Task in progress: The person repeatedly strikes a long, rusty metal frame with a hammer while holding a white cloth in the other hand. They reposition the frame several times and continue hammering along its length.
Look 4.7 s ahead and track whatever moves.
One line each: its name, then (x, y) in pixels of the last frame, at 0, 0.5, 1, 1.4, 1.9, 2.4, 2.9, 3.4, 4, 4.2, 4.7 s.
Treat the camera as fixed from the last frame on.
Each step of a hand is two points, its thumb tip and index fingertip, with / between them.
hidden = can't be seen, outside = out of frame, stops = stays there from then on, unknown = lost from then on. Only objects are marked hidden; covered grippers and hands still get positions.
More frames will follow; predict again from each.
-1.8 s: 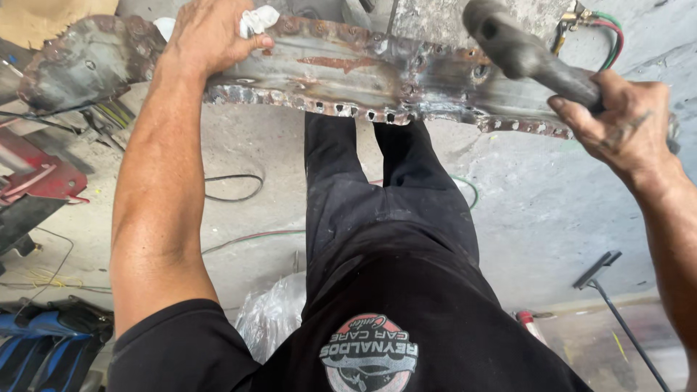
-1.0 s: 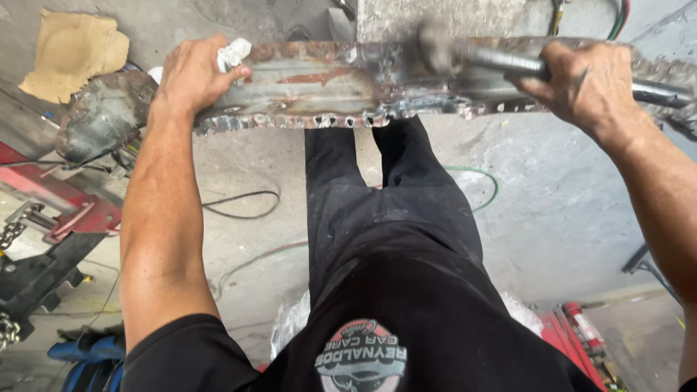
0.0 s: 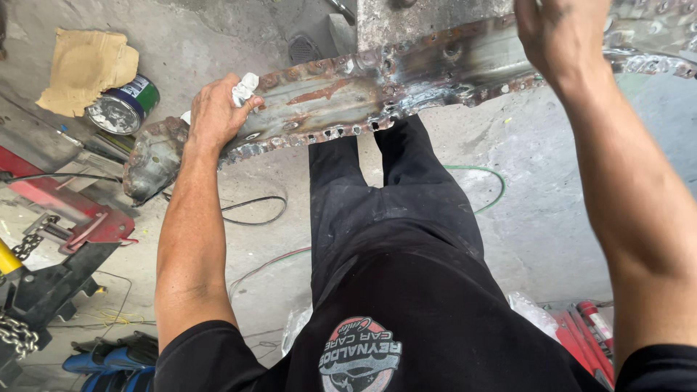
long rusty metal frame: (405, 78) (409, 82) (411, 73) (416, 72) (420, 63) (405, 86) (416, 124) (419, 95) (421, 94) (428, 85) (435, 86)
ball-peen hammer: (403, 3) outside outside outside outside outside hidden hidden hidden hidden hidden
white cloth: (244, 89) (248, 92) (230, 113) (242, 121) (234, 118) (211, 132) (190, 140) (226, 87) (228, 88) (231, 65) (247, 66)
left hand: (264, 103)/(239, 97) (267, 102)/(242, 93) (252, 151)/(240, 123) (253, 157)/(245, 127) (247, 154)/(237, 132) (202, 156)/(199, 144) (185, 163)/(178, 157) (222, 110)/(220, 103) (231, 112)/(230, 101) (242, 100)/(232, 78) (256, 86)/(231, 71)
right hand: (544, 6)/(546, 12) (495, 85)/(483, 91) (489, 74)/(478, 77) (499, 55)/(484, 62) (512, 48)/(491, 55) (491, 60)/(476, 69) (474, 76)/(464, 90) (499, 71)/(486, 79) (440, 73)/(438, 65) (453, 59)/(456, 51) (467, 62)/(461, 57)

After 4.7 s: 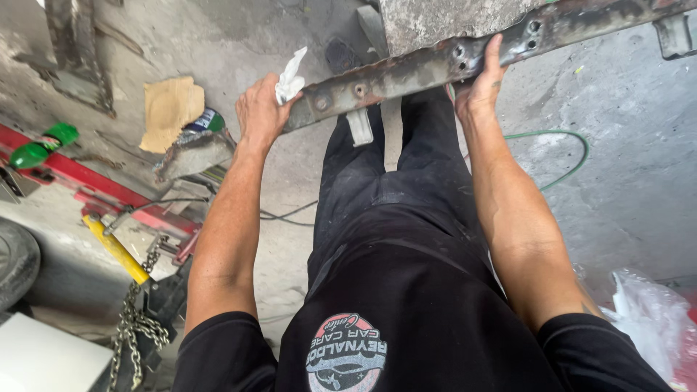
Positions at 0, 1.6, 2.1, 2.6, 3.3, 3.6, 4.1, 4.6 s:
ball-peen hammer: hidden hidden hidden hidden (480, 116) (472, 119) (478, 128) (460, 127)
white cloth: (290, 79) (282, 93) (278, 96) (275, 93) (285, 82) (294, 84) (297, 80) (297, 79)
left hand: (299, 96)/(277, 87) (299, 92)/(275, 93) (295, 94)/(271, 97) (292, 92)/(269, 93) (299, 83)/(276, 80) (310, 88)/(287, 80) (309, 81)/(289, 82) (311, 80)/(292, 80)
right hand: (505, 20)/(500, 16) (513, 23)/(477, 28) unknown

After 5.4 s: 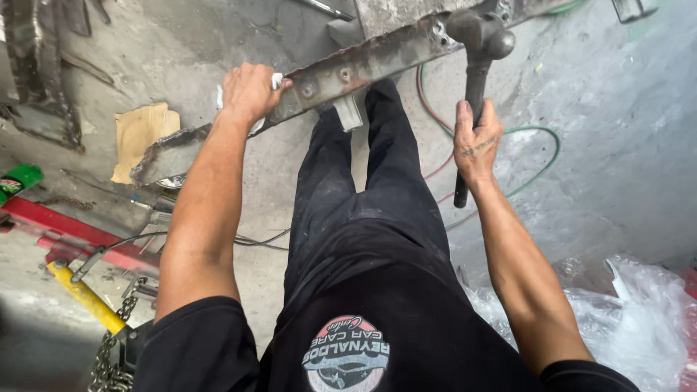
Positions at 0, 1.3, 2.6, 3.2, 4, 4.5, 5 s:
long rusty metal frame: (444, 33) (439, 32) (448, 25) (442, 27) (427, 45) (423, 44) (415, 45)
ball-peen hammer: (475, 93) (407, 128) (418, 99) (428, 106) (466, 114) (449, 121) (476, 133)
white cloth: (277, 81) (276, 83) (279, 82) (278, 87) (251, 89) (255, 95) (248, 93)
left hand: (291, 83)/(274, 85) (290, 82)/(269, 82) (297, 85)/(274, 78) (291, 90)/(270, 91) (268, 93)/(245, 92) (274, 100)/(256, 100) (268, 95)/(248, 96)
right hand: (462, 102)/(467, 117) (404, 141)/(423, 142) (410, 104)/(427, 114) (423, 109)/(435, 122) (461, 120)/(462, 131) (444, 122)/(445, 135) (471, 137)/(466, 150)

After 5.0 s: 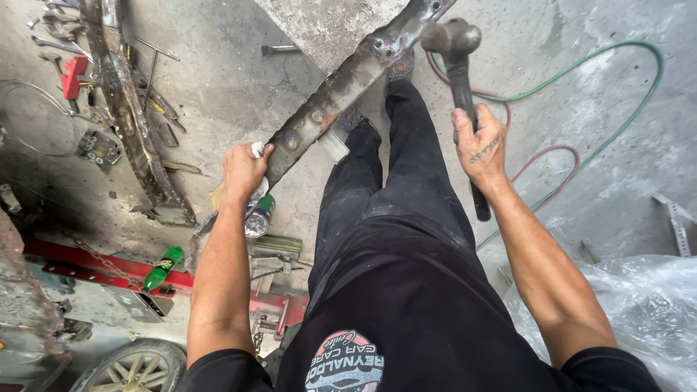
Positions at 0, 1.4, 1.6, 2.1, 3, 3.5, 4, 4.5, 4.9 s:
long rusty metal frame: (383, 46) (397, 46) (397, 44) (393, 46) (386, 53) (374, 70) (374, 61) stops
ball-peen hammer: (464, 103) (440, 82) (459, 70) (473, 62) (472, 49) (452, 58) (462, 47) (460, 53) (451, 62)
white cloth: (257, 150) (272, 147) (272, 146) (269, 149) (257, 153) (251, 167) (253, 159) stops
left hand: (272, 146)/(260, 152) (285, 144)/(275, 151) (284, 144)/(275, 152) (283, 147)/(269, 155) (272, 149)/(259, 157) (265, 161)/(253, 169) (266, 155)/(255, 163) (265, 152)/(253, 158) (264, 153)/(253, 157)
right hand: (457, 110)/(463, 124) (440, 91)/(458, 97) (450, 76)/(464, 88) (466, 71)/(474, 88) (466, 45)/(476, 67) (448, 55)/(460, 68) (458, 46)/(468, 68) (459, 52)/(462, 72) (446, 59)/(454, 81)

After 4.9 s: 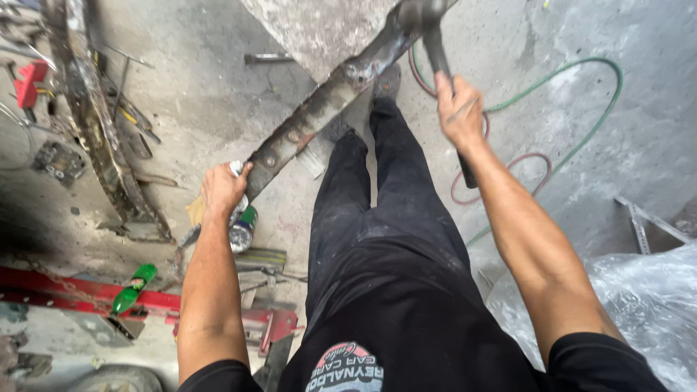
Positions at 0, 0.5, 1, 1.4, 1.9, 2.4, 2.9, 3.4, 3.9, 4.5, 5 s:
long rusty metal frame: (362, 70) (360, 68) (361, 71) (361, 71) (361, 70) (357, 71) (359, 71) (354, 64) (352, 59) stops
ball-peen hammer: (443, 76) (455, 64) (453, 73) (450, 71) (478, 78) (441, 111) (420, 141) (408, 126) (399, 130) (400, 128) (380, 138)
white cloth: (236, 168) (235, 170) (238, 171) (240, 171) (240, 170) (239, 170) (243, 169) (228, 160) (226, 151) (168, 157) (268, 100)
left hand: (251, 165)/(239, 170) (252, 166)/(238, 172) (252, 167)/(241, 174) (255, 167)/(243, 172) (255, 167)/(241, 173) (253, 167)/(239, 175) (258, 166)/(246, 171) (245, 159)/(235, 168) (238, 144)/(223, 146) (155, 135)/(149, 139) (276, 98)/(267, 96)
right hand: (439, 73)/(445, 94) (450, 56)/(460, 79) (446, 68)/(455, 85) (443, 72)/(454, 88) (470, 81)/(476, 99) (432, 116)/(445, 123) (417, 144)/(426, 158) (406, 124)/(406, 148) (393, 127)/(394, 147) (389, 124)/(395, 142) (369, 134)/(373, 146)

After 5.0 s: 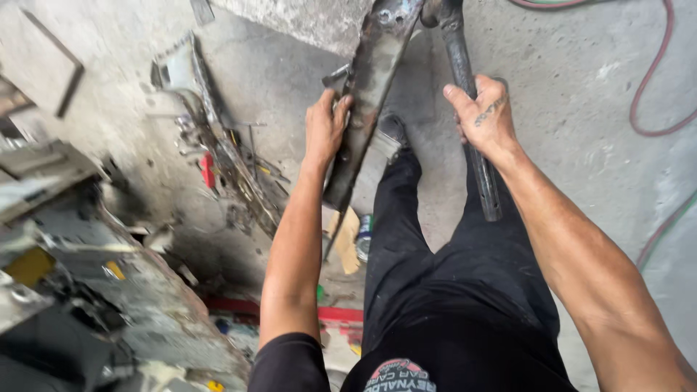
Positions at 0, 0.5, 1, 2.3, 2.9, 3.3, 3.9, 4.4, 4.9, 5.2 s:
long rusty metal frame: (390, 17) (381, 51) (388, 19) (388, 7) (397, 12) (398, 17) (398, 15) (395, 19) (395, 22) (394, 28)
ball-peen hammer: (465, 87) (466, 96) (470, 105) (492, 116) (487, 67) (470, 67) (490, 37) (502, 23) (515, 17) outside
white cloth: (335, 106) (195, 89) (337, 90) (332, 90) (345, 93) (343, 90) (344, 91) (343, 91) (342, 97) hidden
left hand: (341, 101)/(334, 103) (196, 102)/(192, 96) (346, 78)/(339, 87) (342, 78)/(334, 96) (349, 81)/(343, 93) (349, 79)/(342, 94) (353, 77)/(346, 94) (351, 81)/(344, 98) (347, 87)/(341, 103) (346, 94)/(340, 111)
right hand: (448, 89)/(459, 101) (446, 92)/(458, 106) (457, 118)/(462, 122) (466, 135)/(484, 150) (460, 121)/(464, 134) (482, 111)/(489, 115) (503, 96)/(517, 96) (510, 86)/(520, 92) (524, 62)/(531, 70) (566, 56)/(578, 75)

